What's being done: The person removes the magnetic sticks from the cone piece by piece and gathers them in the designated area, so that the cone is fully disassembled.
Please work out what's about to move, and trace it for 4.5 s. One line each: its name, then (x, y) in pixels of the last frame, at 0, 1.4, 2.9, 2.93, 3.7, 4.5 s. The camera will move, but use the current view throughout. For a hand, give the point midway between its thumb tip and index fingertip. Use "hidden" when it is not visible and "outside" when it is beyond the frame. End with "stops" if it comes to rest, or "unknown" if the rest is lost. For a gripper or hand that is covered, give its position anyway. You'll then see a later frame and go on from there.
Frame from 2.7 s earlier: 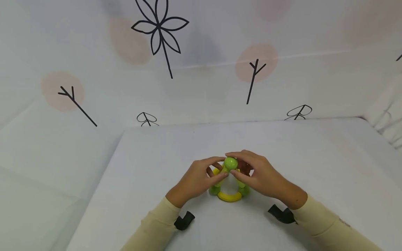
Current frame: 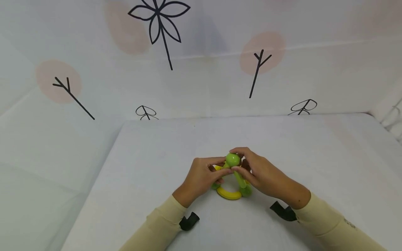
green ball: (233, 160) (265, 141) (271, 145) stops
straight lime green stick: (239, 178) (239, 178) (239, 174) (238, 174) (257, 172) (263, 178)
straight lime green stick: (224, 170) (225, 168) (225, 168) (225, 168) (218, 162) (203, 166)
left hand: (239, 168) (239, 166) (238, 165) (238, 165) (226, 161) (206, 169)
right hand: (238, 163) (270, 143) (244, 183) (244, 183) (259, 178) (268, 183)

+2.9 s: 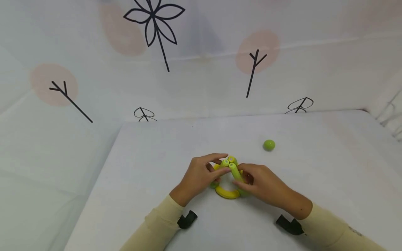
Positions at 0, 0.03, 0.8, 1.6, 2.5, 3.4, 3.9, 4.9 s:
straight yellow stick: (231, 158) (231, 158) (231, 158) (231, 158) (231, 158) (231, 158) (231, 158) (234, 149)
straight lime green stick: (236, 174) (236, 174) (255, 171) (261, 177) (263, 178) (263, 179) (267, 183) (267, 183)
straight lime green stick: (222, 167) (222, 167) (217, 162) (204, 166) (203, 174) (202, 174) (207, 179) (207, 179)
left hand: (236, 165) (236, 165) (224, 160) (204, 169) (202, 176) (202, 177) (206, 171) (231, 155)
right hand: (242, 182) (242, 182) (256, 177) (266, 182) (266, 184) (266, 184) (262, 176) (235, 153)

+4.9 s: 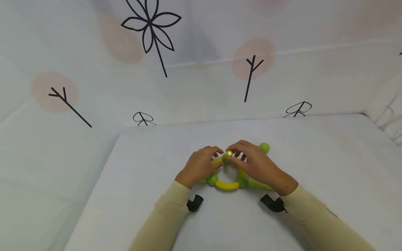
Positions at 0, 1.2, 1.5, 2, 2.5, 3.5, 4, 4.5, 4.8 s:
straight yellow stick: (229, 155) (235, 149) (236, 148) (275, 128) (284, 148) (281, 153) stops
left hand: (229, 159) (233, 164) (233, 164) (233, 164) (233, 164) (235, 160) (252, 183) (254, 189) (254, 190)
right hand: (233, 158) (242, 147) (244, 142) (281, 118) (287, 142) (276, 154) (264, 183) (265, 194) (265, 195)

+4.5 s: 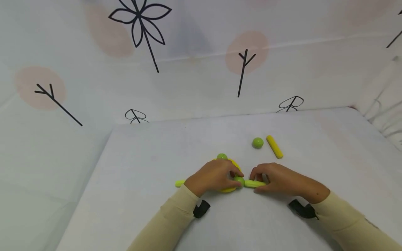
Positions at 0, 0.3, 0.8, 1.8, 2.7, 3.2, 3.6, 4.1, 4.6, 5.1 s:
straight lime green stick: (258, 184) (258, 184) (259, 184) (284, 142) (280, 145) stops
straight lime green stick: (180, 183) (180, 183) (180, 183) (180, 183) (180, 183) (187, 180) (192, 177) (199, 174) (202, 153) (210, 150)
green ball: (208, 182) (208, 182) (208, 182) (208, 182) (208, 182) (208, 182) (207, 182) (206, 177) (207, 168) (208, 166)
green ball: (239, 182) (239, 182) (239, 182) (239, 183) (238, 182) (237, 183) (237, 183) (234, 190) (211, 198) (201, 194)
green ball: (222, 158) (222, 158) (222, 158) (222, 158) (222, 158) (222, 158) (221, 159) (227, 163) (233, 178) (229, 185)
curved yellow stick: (227, 190) (227, 190) (227, 190) (227, 190) (227, 190) (227, 190) (222, 190) (218, 190) (202, 184) (197, 182)
curved yellow stick: (236, 165) (236, 165) (236, 165) (236, 165) (236, 165) (236, 165) (233, 165) (237, 172) (228, 196) (218, 198)
curved yellow stick: (212, 161) (212, 161) (212, 161) (212, 161) (212, 161) (212, 161) (210, 165) (214, 165) (221, 168) (220, 170)
left hand: (248, 184) (248, 184) (248, 184) (248, 185) (249, 180) (216, 168) (214, 178) (212, 177) (210, 170) (213, 167)
right hand: (259, 188) (259, 189) (261, 187) (287, 139) (283, 135) (241, 154) (232, 164) (233, 169) (233, 175) (232, 176)

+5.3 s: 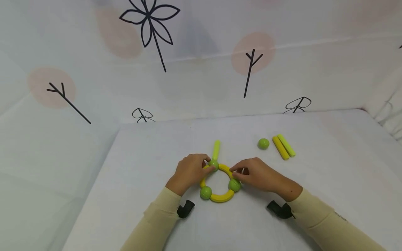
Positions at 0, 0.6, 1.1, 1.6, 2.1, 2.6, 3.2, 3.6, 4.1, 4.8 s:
straight lime green stick: (217, 150) (223, 152) (224, 153) (221, 156) (221, 156) (222, 155) (230, 151) (251, 141) (286, 133) (290, 140)
green ball: (206, 193) (199, 190) stops
green ball: (234, 185) (228, 191) stops
curved yellow stick: (203, 181) (206, 167) stops
curved yellow stick: (222, 197) (213, 199) stops
right hand: (238, 175) (237, 177) (236, 171) (228, 156) (227, 160) (227, 160) (236, 154) (253, 146) (288, 137) (298, 140)

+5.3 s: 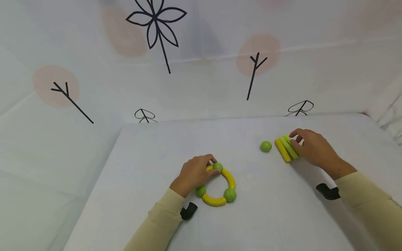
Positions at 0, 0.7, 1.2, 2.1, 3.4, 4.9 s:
green ball: (217, 167) (217, 169) (228, 174) (232, 174) (241, 170) (242, 162)
green ball: (200, 191) (200, 191) (206, 192) (206, 190) (200, 183) (196, 179)
green ball: (230, 195) (230, 195) (234, 205) (233, 205) (227, 194) (226, 193)
curved yellow stick: (209, 168) (205, 172) (214, 175) (212, 174) (201, 166) (200, 165)
curved yellow stick: (230, 178) (230, 178) (239, 190) (241, 192) (241, 187) (238, 188)
left hand: (223, 170) (215, 173) (224, 176) (220, 176) (209, 167) (241, 193)
right hand: (294, 141) (232, 166) (232, 177) (236, 178) (244, 171) (248, 164)

